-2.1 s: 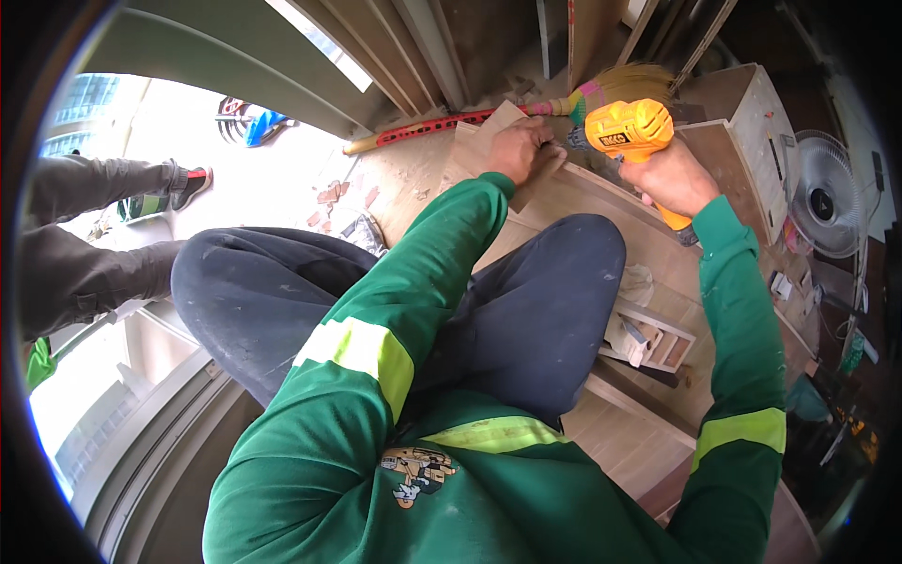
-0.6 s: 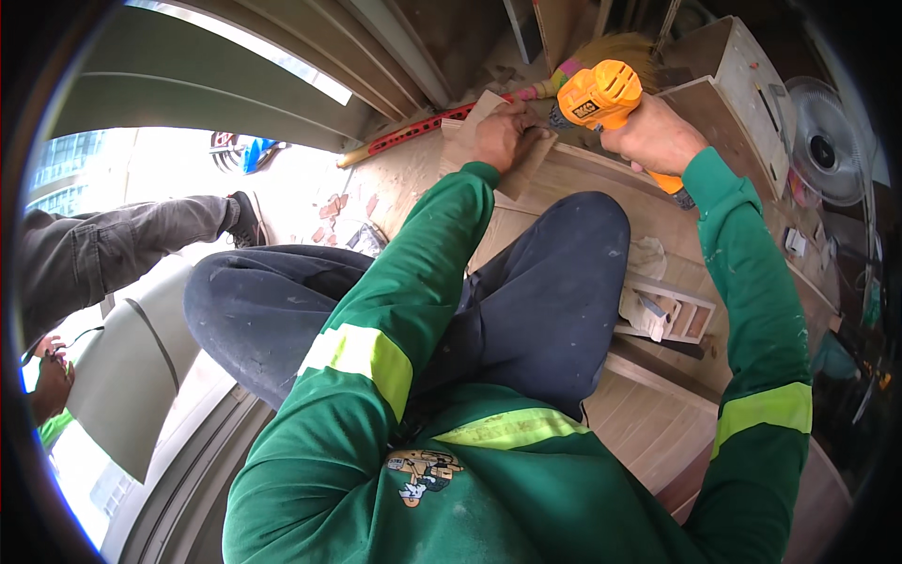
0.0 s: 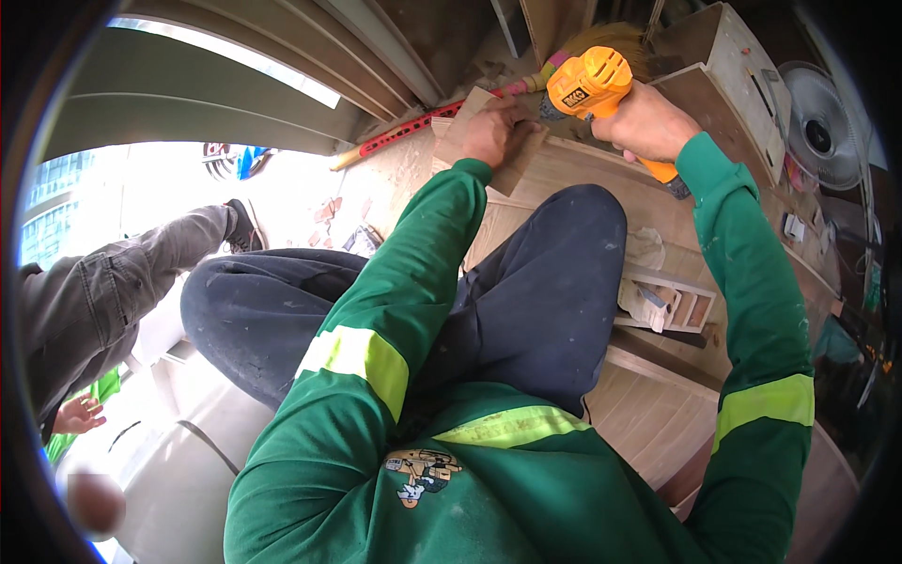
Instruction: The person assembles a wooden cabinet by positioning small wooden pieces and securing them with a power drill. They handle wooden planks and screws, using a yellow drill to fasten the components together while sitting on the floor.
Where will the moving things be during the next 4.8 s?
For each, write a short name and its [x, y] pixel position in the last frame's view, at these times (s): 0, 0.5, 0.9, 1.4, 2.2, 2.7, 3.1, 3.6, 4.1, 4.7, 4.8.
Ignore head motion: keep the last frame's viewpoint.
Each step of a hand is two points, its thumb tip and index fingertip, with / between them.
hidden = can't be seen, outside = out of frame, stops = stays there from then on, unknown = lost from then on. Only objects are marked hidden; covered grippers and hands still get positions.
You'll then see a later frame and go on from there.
yellow cordless drill: [592, 86] [594, 88] [593, 97] [584, 96] [567, 75] [561, 97] [569, 98] [575, 98] [590, 90] stops
left hand: [539, 131]/[532, 120] [544, 132]/[538, 120] [539, 129]/[535, 122] [539, 133]/[531, 116] [538, 117]/[530, 110] [529, 115]/[524, 106] [527, 113]/[522, 107] [534, 121]/[528, 111] stops
right hand: [603, 127]/[601, 119] [604, 128]/[602, 123] [601, 131]/[600, 133] [597, 131]/[597, 134] [593, 112]/[608, 118] [588, 116]/[601, 121] [594, 122]/[602, 126] [602, 130]/[612, 135] stops

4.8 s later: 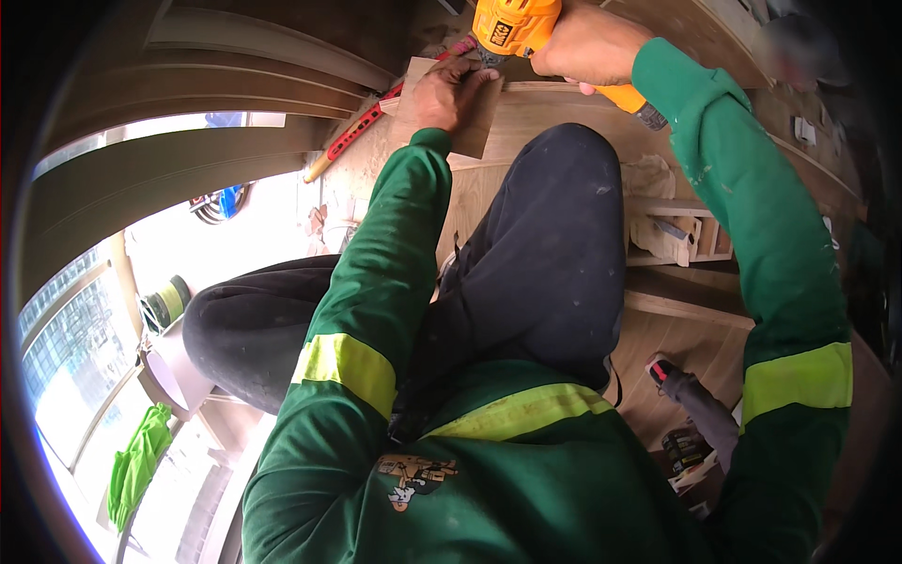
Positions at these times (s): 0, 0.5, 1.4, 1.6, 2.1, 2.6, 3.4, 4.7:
yellow cordless drill: [517, 25] [519, 28] [518, 28] [518, 28] [623, 24] [673, 195] [664, 219] [666, 203]
small square plywood piece: [451, 107] [452, 108] [453, 107] [453, 107] [455, 109] [449, 108] [384, 147] [380, 166]
left hand: [495, 76]/[479, 68] [498, 76]/[484, 69] [500, 76]/[485, 69] [501, 76]/[483, 71] [493, 95]/[458, 48] [436, 114]/[407, 97] [343, 107]/[357, 121] [351, 161]/[333, 167]
right hand: [549, 59]/[558, 65] [539, 67]/[543, 63] [547, 65]/[553, 67] [544, 65]/[553, 68] [598, 64]/[602, 67] [647, 202]/[641, 196] [640, 224]/[638, 213] [640, 211]/[634, 202]

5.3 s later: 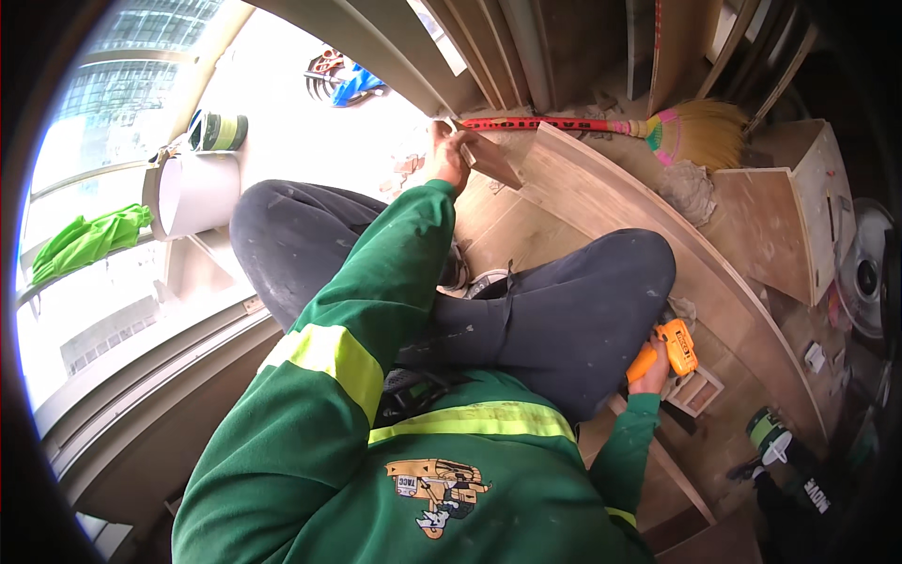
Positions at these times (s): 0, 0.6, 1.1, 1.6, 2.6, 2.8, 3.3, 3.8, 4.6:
yellow cordless drill: [675, 348] [676, 349] [662, 369] stops
small square plywood piece: [488, 157] [528, 142] [500, 145] [477, 136] [502, 154] [488, 162] [471, 136] [495, 134] [486, 169]
left hand: [462, 153]/[471, 133] [554, 156]/[509, 113] [524, 157]/[495, 126] [444, 105]/[445, 107] [502, 113]/[490, 110] [482, 144]/[477, 130] [459, 150]/[455, 129] [468, 136]/[483, 114] [494, 216]/[497, 146]
right hand: [658, 339]/[650, 329] [657, 340]/[650, 332] [641, 362]/[637, 356] stops

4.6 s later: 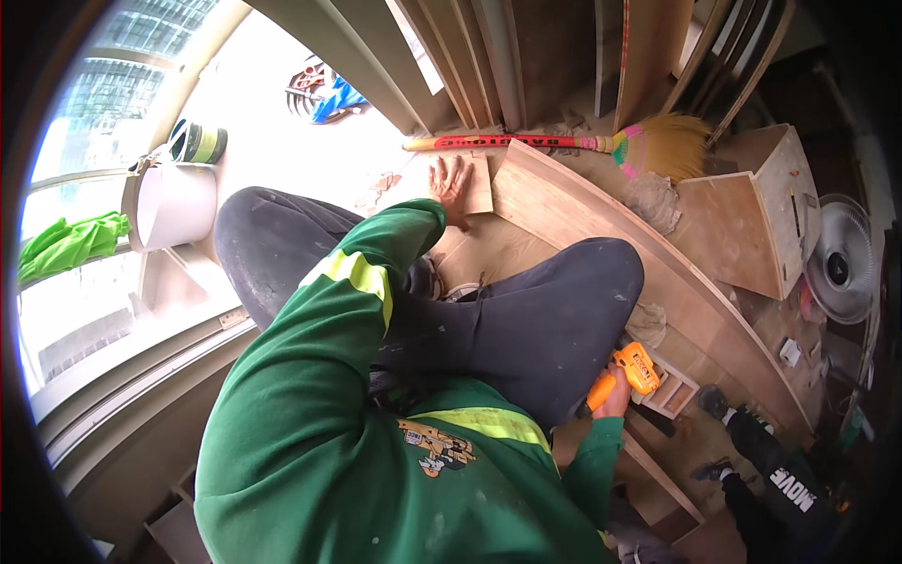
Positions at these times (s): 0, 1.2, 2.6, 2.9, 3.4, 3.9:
yellow cordless drill: [636, 368] [667, 350] [647, 357] [655, 349] [609, 310] [564, 275]
small square plywood piece: [462, 185] [519, 170] [504, 171] stops
left hand: [469, 231]/[474, 163] [516, 197]/[507, 168] [491, 157]/[501, 176] [510, 169]/[512, 168] [510, 173]/[510, 167] [506, 179]/[504, 170]
right hand: [616, 366]/[612, 361] [637, 350]/[628, 348] [626, 351]/[620, 342] [628, 345]/[617, 340] [612, 312]/[602, 313] [575, 277]/[571, 278]

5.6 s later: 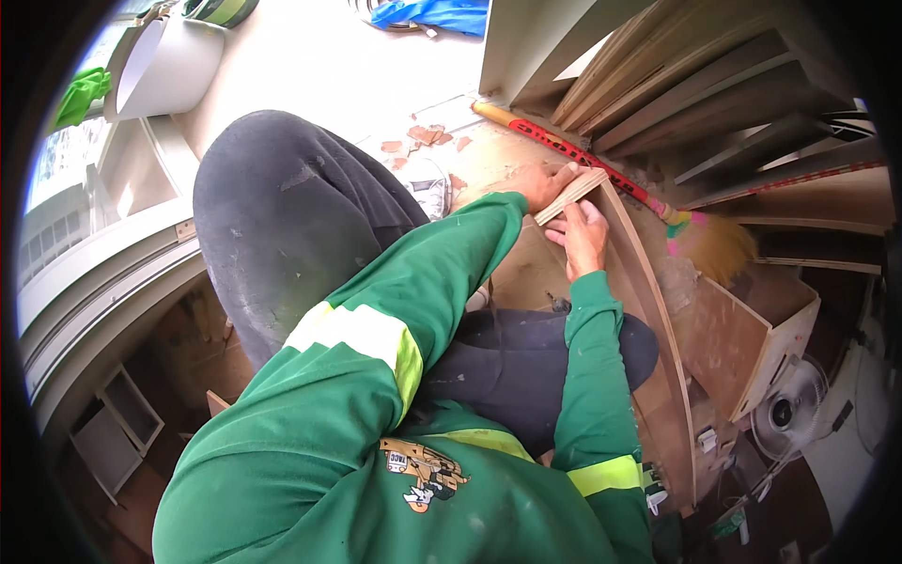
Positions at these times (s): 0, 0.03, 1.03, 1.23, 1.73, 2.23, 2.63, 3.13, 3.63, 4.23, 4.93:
small square plywood piece: [569, 196] [570, 197] [567, 194] [567, 194] [566, 195] [569, 201] [570, 206] [606, 233] [607, 231] [608, 227] [586, 238]
left hand: [577, 168]/[572, 176] [578, 169]/[574, 177] [572, 179]/[572, 172] [567, 180]/[572, 171] [568, 176]/[579, 172] [570, 170]/[574, 164] [571, 160]/[569, 170] [613, 185]/[588, 169] [622, 188]/[598, 174] [618, 180]/[602, 176] [574, 198]/[572, 197]
right hand: [568, 200]/[560, 198] [566, 201]/[558, 200] [560, 193]/[562, 199] [551, 184]/[559, 195] [561, 180]/[557, 193] [565, 197]/[565, 209] [586, 218]/[581, 216] [624, 261]/[622, 258] [622, 258]/[621, 259] [627, 254]/[625, 255] [604, 273]/[604, 269]

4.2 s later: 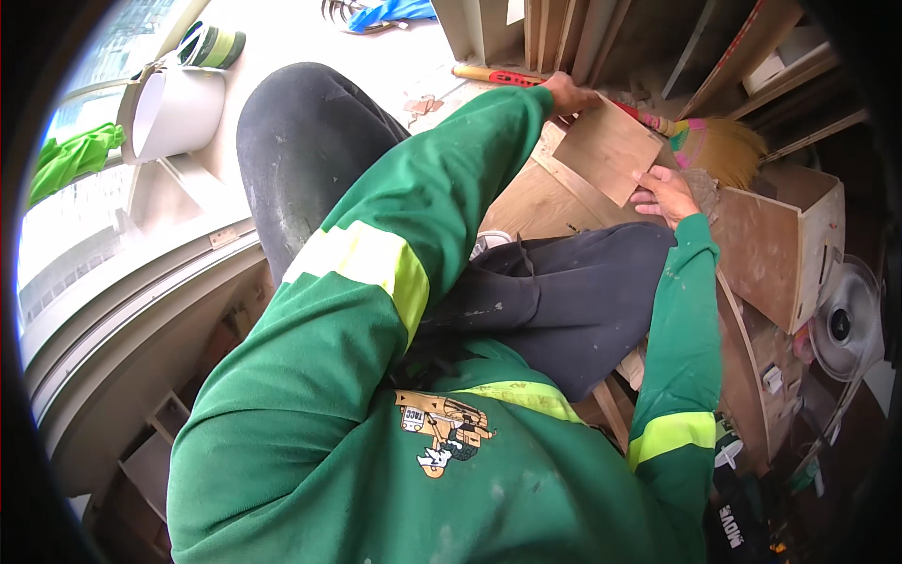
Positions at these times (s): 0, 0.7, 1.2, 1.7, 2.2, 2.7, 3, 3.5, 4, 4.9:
small square plywood piece: [609, 149] [589, 160] [631, 167] [608, 145] [608, 138] [617, 153] [617, 156] [616, 146] [612, 139] [612, 146]
left hand: [602, 101]/[590, 105] [565, 126]/[566, 127] [624, 136]/[614, 124] [607, 115]/[598, 106] [609, 111]/[601, 111] [616, 121]/[604, 117] [616, 126]/[607, 116] [615, 118]/[606, 116] [611, 112]/[603, 112] [608, 118]/[599, 107]
right hand: [634, 169]/[634, 174] [615, 189]/[615, 189] [649, 307]/[646, 306] [665, 360]/[663, 359] [652, 381]/[651, 379] [652, 382]/[652, 379] [653, 383]/[652, 383] [666, 394]/[664, 391] [653, 387]/[655, 384] [638, 368]/[635, 366]

